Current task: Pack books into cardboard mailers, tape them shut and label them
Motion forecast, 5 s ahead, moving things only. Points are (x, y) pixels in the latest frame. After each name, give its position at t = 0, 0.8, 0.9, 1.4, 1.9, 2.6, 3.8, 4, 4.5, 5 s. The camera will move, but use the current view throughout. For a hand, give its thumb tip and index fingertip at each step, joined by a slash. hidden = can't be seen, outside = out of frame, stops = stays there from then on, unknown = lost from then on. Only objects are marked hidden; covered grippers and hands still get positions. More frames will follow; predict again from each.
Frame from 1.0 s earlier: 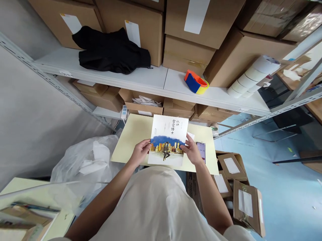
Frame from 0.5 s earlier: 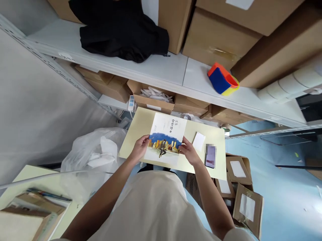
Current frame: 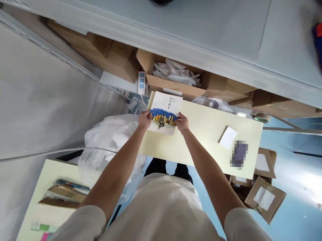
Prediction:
orange and blue tape dispenser: (318, 44) (318, 44) (318, 44) outside (304, 106) (211, 145) (215, 146) stops
white foam wrapping sheet: hidden hidden hidden hidden hidden hidden hidden hidden (106, 197) (121, 197)
left hand: (150, 115)/(152, 112) (149, 117)/(149, 110) (161, 115)/(160, 106) outside/(306, 81) (321, 145)/outside (210, 152)/(207, 145) (172, 179)/(170, 170) (141, 190)/(140, 182) (117, 190)/(104, 183) (112, 178)/(114, 169)

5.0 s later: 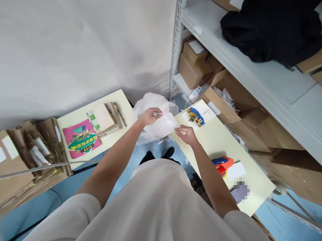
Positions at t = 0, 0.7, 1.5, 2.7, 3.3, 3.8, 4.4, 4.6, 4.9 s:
white book with blue cityscape cover: (198, 115) (198, 115) (198, 115) (207, 111) (200, 149) (200, 150) (208, 153) (218, 157) (211, 144)
white foam wrapping sheet: (164, 125) (205, 136) (193, 139) (192, 130) (192, 130) (192, 130) (202, 138) (211, 143) (210, 145)
left hand: (160, 116)/(162, 115) (207, 126)/(205, 128) (181, 127)/(180, 120) (196, 107)/(197, 105) (184, 142)/(187, 141) (185, 147)/(191, 145) (195, 156)/(199, 150) (210, 165)/(213, 160) (202, 150)/(201, 147)
right hand: (175, 133)/(174, 133) (206, 144)/(210, 140) (210, 156)/(213, 149) (215, 120)/(215, 120) (200, 161)/(200, 161) (196, 159)/(201, 159) (209, 164)/(208, 163) (214, 165)/(213, 163) (206, 150)/(202, 147)

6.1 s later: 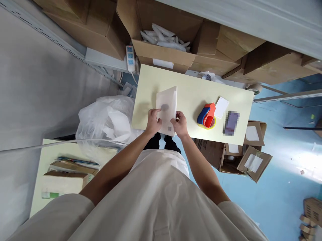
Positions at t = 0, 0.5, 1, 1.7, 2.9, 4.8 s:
white book with blue cityscape cover: (167, 110) (148, 106) (154, 84) stops
white foam wrapping sheet: (167, 112) (148, 108) (154, 86) stops
left hand: (161, 119)/(162, 111) (140, 110)/(140, 108) (144, 88)/(142, 81) (149, 105)/(146, 98) (121, 228)/(123, 222) outside
right hand: (171, 120)/(173, 116) (157, 117)/(161, 109) (165, 101)/(166, 93) (172, 115)/(176, 106) (128, 193)/(128, 191) outside

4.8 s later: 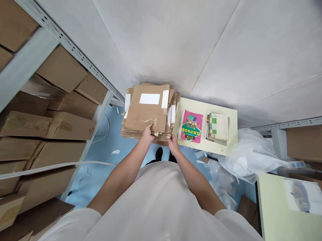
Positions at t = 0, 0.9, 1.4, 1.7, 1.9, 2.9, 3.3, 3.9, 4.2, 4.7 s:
cardboard box with overlapping white labels: hidden (171, 132) (197, 141) (205, 144) (199, 143) (304, 140) (206, 84) (182, 116) (180, 125) (316, 207)
flattened taped cardboard box: hidden hidden hidden hidden hidden (224, 180) (139, 79) (141, 108) stops
bunch of flattened cardboard boxes with white labels: (147, 108) (142, 105) (143, 107) stops
left hand: (153, 121)/(153, 121) (142, 116)/(143, 117) unknown
right hand: (167, 138)/(168, 136) (194, 151)/(198, 145) (227, 177)/(232, 170) (239, 189)/(245, 183) (231, 188)/(236, 182) (286, 213)/(285, 198) (212, 147)/(214, 140) (193, 149)/(196, 139) (200, 158)/(200, 150) outside

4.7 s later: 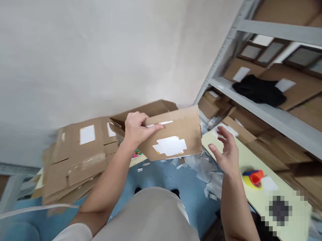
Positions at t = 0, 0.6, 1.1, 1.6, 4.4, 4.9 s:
cardboard box with overlapping white labels: (164, 133) (257, 161) (255, 150) (254, 142) (255, 144) (249, 146)
left hand: (162, 126)/(145, 128) (232, 126)/(223, 125) (235, 132)/(235, 133) (237, 127)/(238, 127) (239, 129)/(239, 130) unknown
right hand: (207, 145)/(221, 128) (295, 176)/(296, 178) (295, 162)/(298, 165) (280, 161)/(282, 164) (278, 164)/(264, 165) (273, 164)/(260, 167)

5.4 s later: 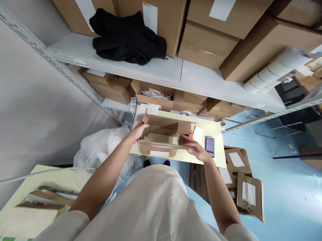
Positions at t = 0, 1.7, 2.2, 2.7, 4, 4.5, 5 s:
orange and blue tape dispenser: (191, 135) (191, 135) (191, 135) (191, 135) (197, 135) (209, 138) (187, 131)
cardboard box with overlapping white labels: (164, 136) (169, 138) (165, 141) (166, 142) (169, 140) (170, 140) (174, 143)
left hand: (148, 125)/(149, 121) (156, 131)/(153, 119) (153, 133)/(152, 125) (154, 141)/(144, 126) (165, 152)/(162, 131) (166, 153)/(165, 133) (177, 150)/(172, 134)

